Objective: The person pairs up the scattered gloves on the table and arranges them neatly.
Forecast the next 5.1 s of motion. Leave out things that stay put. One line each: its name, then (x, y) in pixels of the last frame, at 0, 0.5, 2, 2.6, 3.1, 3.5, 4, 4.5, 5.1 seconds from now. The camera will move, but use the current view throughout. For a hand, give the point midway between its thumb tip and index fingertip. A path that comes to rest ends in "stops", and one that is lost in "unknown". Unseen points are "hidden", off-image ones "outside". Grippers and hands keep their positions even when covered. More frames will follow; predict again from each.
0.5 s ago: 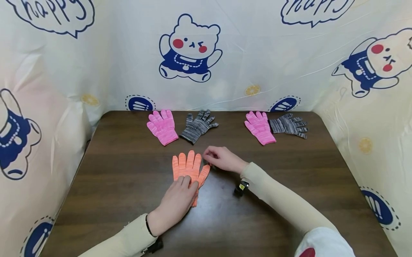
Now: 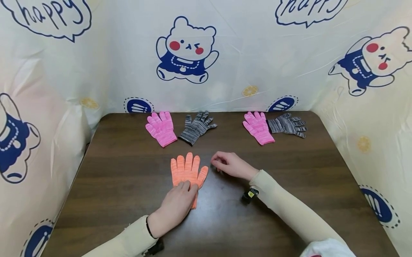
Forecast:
orange knit gloves: (187, 176) (181, 176) (177, 177) stops
gray striped glove: (196, 128) (196, 128) (196, 128) (196, 126) (198, 126) (200, 128) (204, 131) (210, 145) (217, 163)
left hand: (188, 196) (178, 195) stops
right hand: (206, 164) (210, 165) (199, 151) (184, 134) (185, 135) (188, 136) (193, 141) (203, 156) (209, 176)

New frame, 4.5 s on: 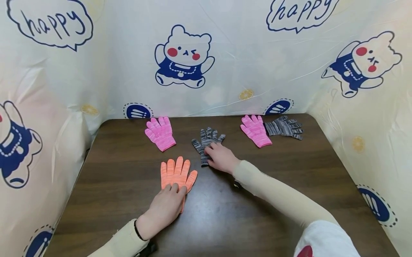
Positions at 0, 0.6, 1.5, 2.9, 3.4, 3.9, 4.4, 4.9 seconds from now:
gray striped glove: (208, 147) (215, 165) (217, 180) stops
left hand: (176, 199) (177, 198) (174, 195) (217, 196) stops
right hand: (201, 158) (207, 178) (208, 194) (221, 181) (223, 180) (222, 180) (223, 178) (234, 160)

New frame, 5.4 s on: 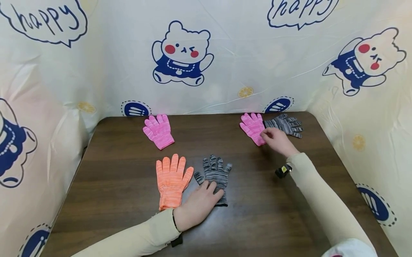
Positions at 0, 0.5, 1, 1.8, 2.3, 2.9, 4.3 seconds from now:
gray striped glove: (283, 126) (285, 124) (287, 126) (288, 134) (286, 140) (282, 152) (265, 176)
right hand: (256, 135) (265, 127) (272, 134) (274, 143) (272, 152) (269, 165) (254, 192)

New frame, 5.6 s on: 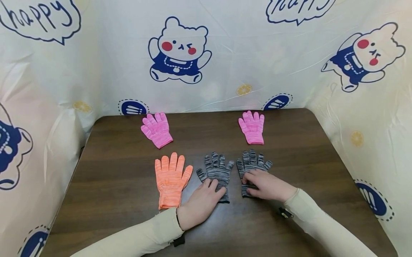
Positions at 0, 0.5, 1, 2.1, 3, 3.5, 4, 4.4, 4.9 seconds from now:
left hand: (215, 194) (216, 193) (217, 194) (229, 199) (243, 197) stops
right hand: (240, 188) (246, 179) (248, 173) (258, 162) (257, 164) (262, 161) (255, 156) (249, 158) (253, 156)

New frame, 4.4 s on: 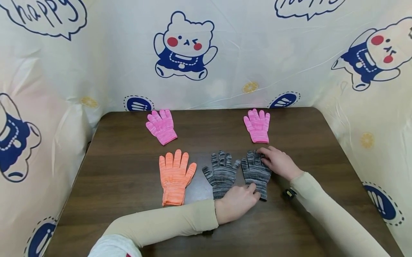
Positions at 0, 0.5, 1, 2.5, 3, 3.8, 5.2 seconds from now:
gray striped glove: (256, 174) (257, 173) (252, 170) (223, 177) stops
left hand: (248, 197) (249, 195) (244, 194) (219, 206) (219, 203) (211, 182) (213, 181)
right hand: (254, 157) (258, 155) (255, 150) (219, 157) (218, 157) (221, 157) (220, 152)

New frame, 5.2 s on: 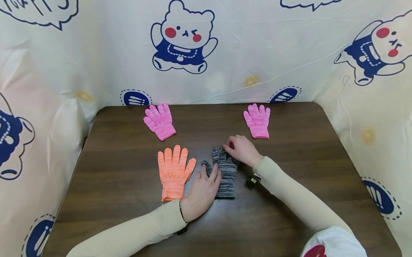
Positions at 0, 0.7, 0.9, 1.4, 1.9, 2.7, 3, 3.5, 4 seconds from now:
left hand: (212, 177) (220, 182) stops
right hand: (220, 148) (224, 147) (225, 152) (222, 152) (229, 148) (232, 158) (233, 159) (235, 159) (228, 169)

